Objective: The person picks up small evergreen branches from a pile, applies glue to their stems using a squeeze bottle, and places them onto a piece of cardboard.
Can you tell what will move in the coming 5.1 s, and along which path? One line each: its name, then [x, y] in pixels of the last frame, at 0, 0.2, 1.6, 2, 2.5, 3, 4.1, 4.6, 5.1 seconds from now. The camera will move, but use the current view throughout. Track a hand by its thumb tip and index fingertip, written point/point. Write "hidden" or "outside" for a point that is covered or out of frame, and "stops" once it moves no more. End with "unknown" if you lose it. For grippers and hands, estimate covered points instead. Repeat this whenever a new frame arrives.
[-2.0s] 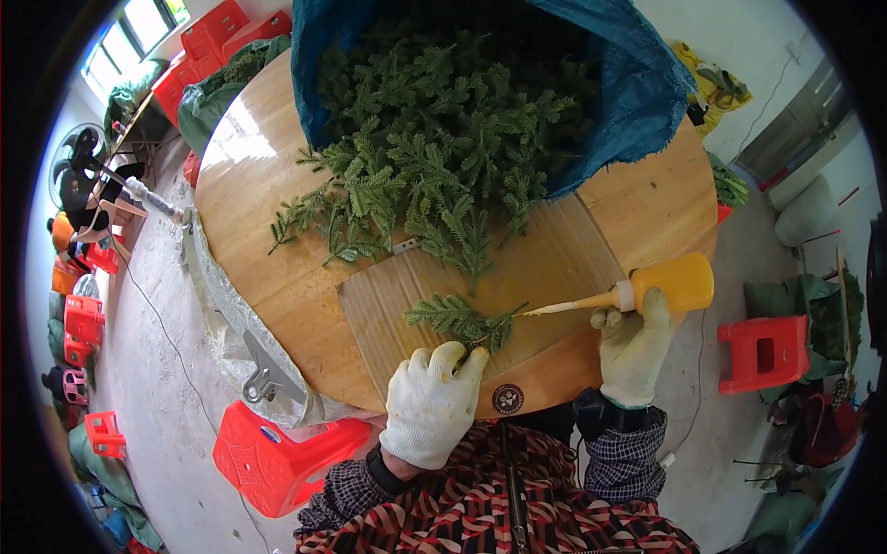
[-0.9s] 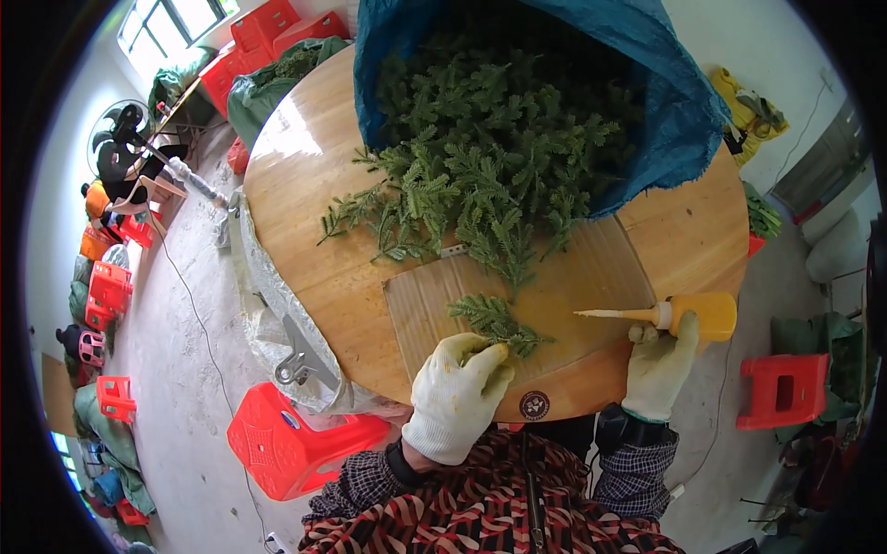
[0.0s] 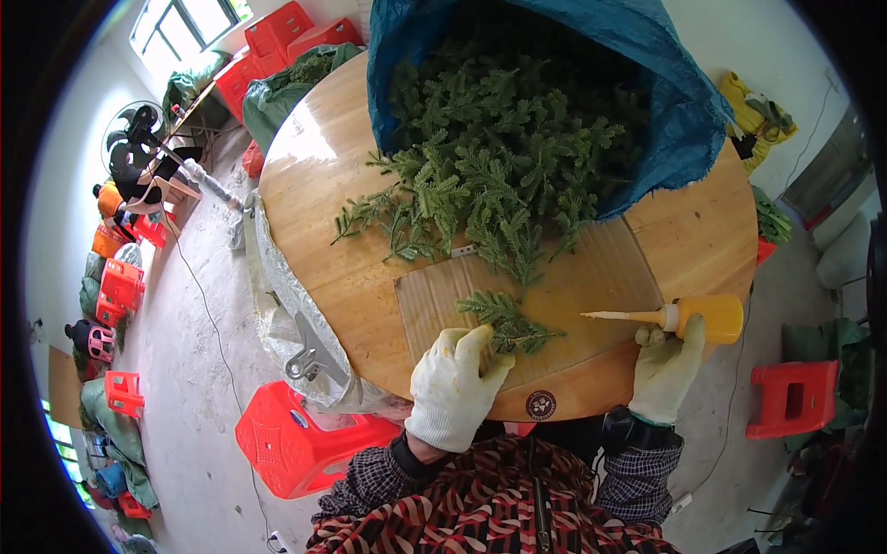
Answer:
yellow glue squeeze bottle: [705, 319] hidden [708, 318] [710, 318] [706, 318] [699, 318] [636, 310] [646, 321] [658, 332]
small evergreen sprig: [525, 334] [532, 329] [437, 328] [270, 301] hidden hidden hidden hidden hidden
small evergreen sprig: [488, 306] [488, 306] [488, 306] [488, 306] [488, 306] [507, 304] stops
left hand: [506, 361]/[486, 329] [510, 355]/[494, 327] [423, 357]/[409, 356] [270, 322]/[260, 323] [355, 323]/[348, 308] [479, 346]/[479, 307] [484, 347]/[486, 309] stops

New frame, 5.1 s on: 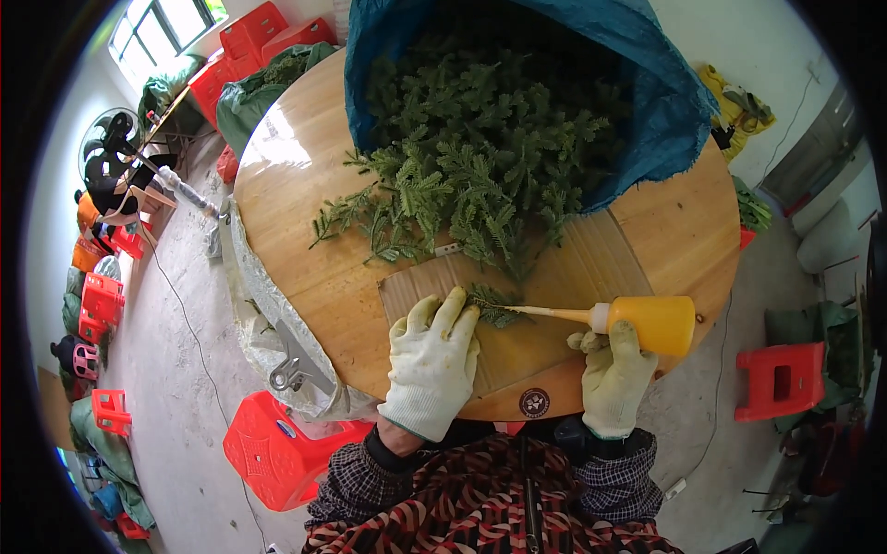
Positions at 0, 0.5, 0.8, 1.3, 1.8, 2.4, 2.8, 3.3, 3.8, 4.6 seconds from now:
yellow glue squeeze bottle: [649, 324] [661, 335] [666, 343] [671, 350] [677, 351] [681, 335] [681, 333] [687, 336] stops
small evergreen sprig: [491, 305] [492, 305] [494, 306] [495, 307] [491, 308] [488, 308] [496, 323] [256, 316] hidden hidden
left hand: [469, 344]/[473, 310] [468, 343]/[471, 311] [467, 343]/[471, 311] [468, 342]/[471, 312] [466, 344]/[467, 313] [465, 334]/[460, 300] [467, 341]/[466, 319] [243, 328]/[227, 320] [487, 297]/[498, 261] [488, 277]/[489, 259]
right hand: [623, 319]/[612, 311] [636, 332]/[631, 321] [641, 339]/[636, 327] [646, 348]/[644, 335] [662, 346]/[652, 336] [674, 331]/[656, 322] [674, 329]/[658, 321] [677, 331]/[660, 323] stops

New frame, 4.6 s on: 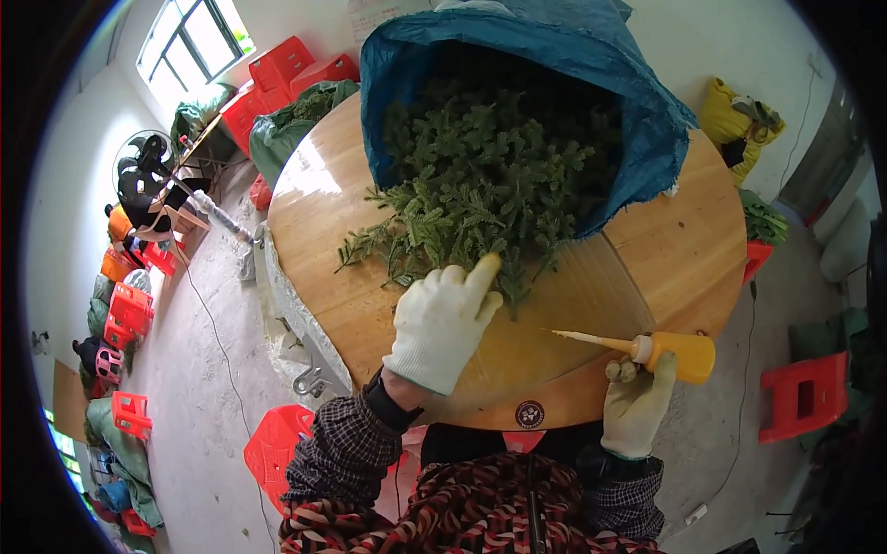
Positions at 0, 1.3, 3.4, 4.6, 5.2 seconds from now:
small evergreen sprig: [513, 284] [505, 286] [561, 306] [571, 322] [566, 330]
left hand: [485, 299]/[486, 283] [498, 317]/[495, 318] [528, 386]/[535, 366] [557, 340]/[559, 333] [551, 356]/[541, 351]

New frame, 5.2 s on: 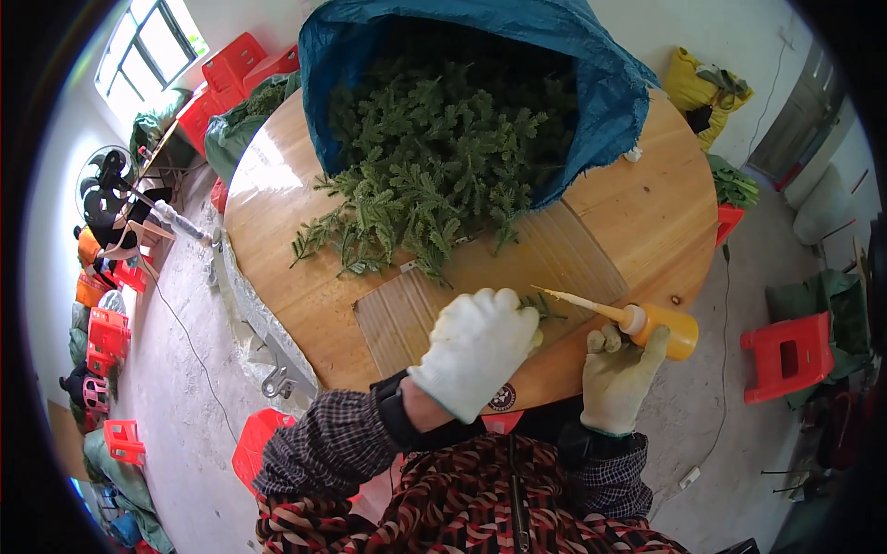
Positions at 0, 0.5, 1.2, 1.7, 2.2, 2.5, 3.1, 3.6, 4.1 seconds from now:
yellow glue squeeze bottle: [664, 330] [662, 322] [666, 312] [671, 311] [666, 311] [674, 318] [667, 313] [675, 324] [681, 335]
left hand: [521, 334]/[510, 329] [500, 365]/[505, 327] [514, 377]/[518, 324] [522, 361]/[525, 310] [523, 363]/[524, 311] [522, 359]/[525, 310] [521, 359]/[522, 312] [522, 360]/[522, 312] [530, 367]/[533, 314]
right hand: [667, 327]/[642, 312] [655, 319]/[636, 307] [649, 310]/[638, 301] [652, 306]/[642, 298] [645, 306]/[631, 299] [651, 310]/[639, 304] [644, 308]/[634, 300] unknown

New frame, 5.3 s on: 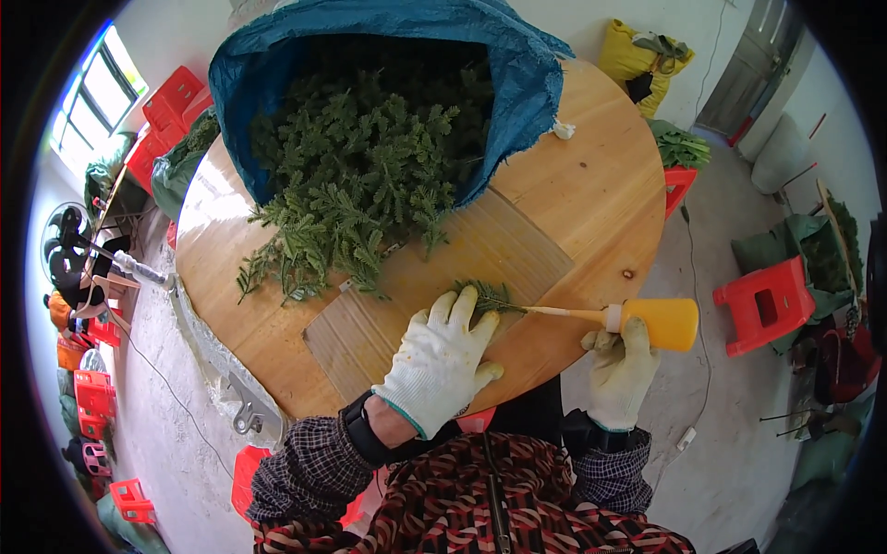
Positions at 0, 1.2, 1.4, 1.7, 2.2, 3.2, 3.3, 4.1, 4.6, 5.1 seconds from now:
yellow glue squeeze bottle: [656, 323] [641, 275] [643, 276] [648, 277] [645, 276] [644, 280] [643, 280] [643, 280] [559, 298] [524, 301]
small evergreen sprig: hidden [494, 299] [496, 309] [371, 334] [225, 378] hidden hidden hidden hidden hidden
small evergreen sprig: [256, 270] [256, 270] [256, 270] [256, 270] [256, 270] [295, 306] [327, 329] [392, 339] stops
right hand: [635, 317]/[619, 312] [633, 268]/[614, 264] [637, 270]/[618, 265] [640, 272]/[620, 264] [637, 273]/[618, 263] [637, 278]/[620, 267] [636, 277]/[619, 265] [636, 277]/[618, 269] [526, 306]/[518, 295] [490, 312]/[482, 301]

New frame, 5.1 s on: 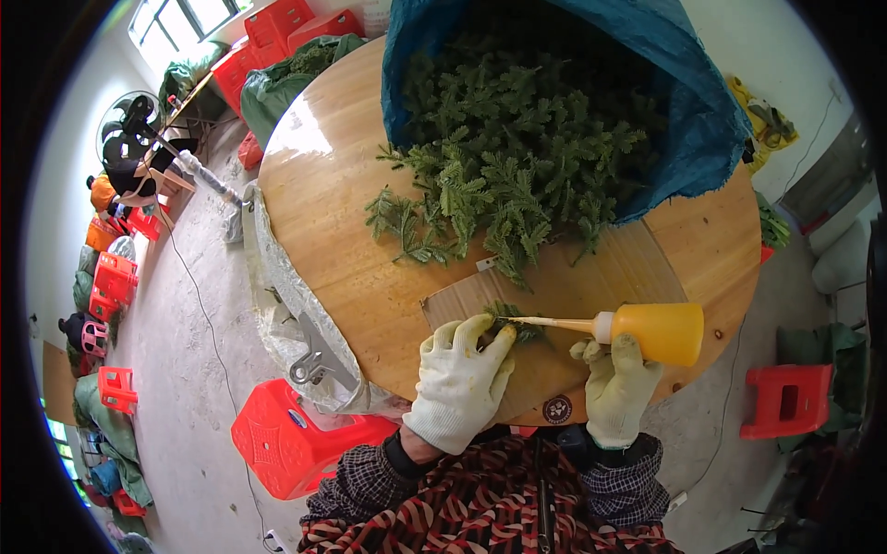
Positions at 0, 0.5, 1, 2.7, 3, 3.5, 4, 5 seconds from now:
yellow glue squeeze bottle: [654, 332] [666, 337] [666, 339] [691, 374] [695, 373] [710, 344] stops
small evergreen sprig: [514, 324] [513, 322] hidden hidden [520, 324] [518, 327] [307, 285] hidden
right hand: [623, 332]/[616, 320] [633, 336]/[628, 324] [635, 338]/[630, 325] [667, 372]/[665, 357] [671, 372]/[670, 355] [693, 341]/[688, 328] stops

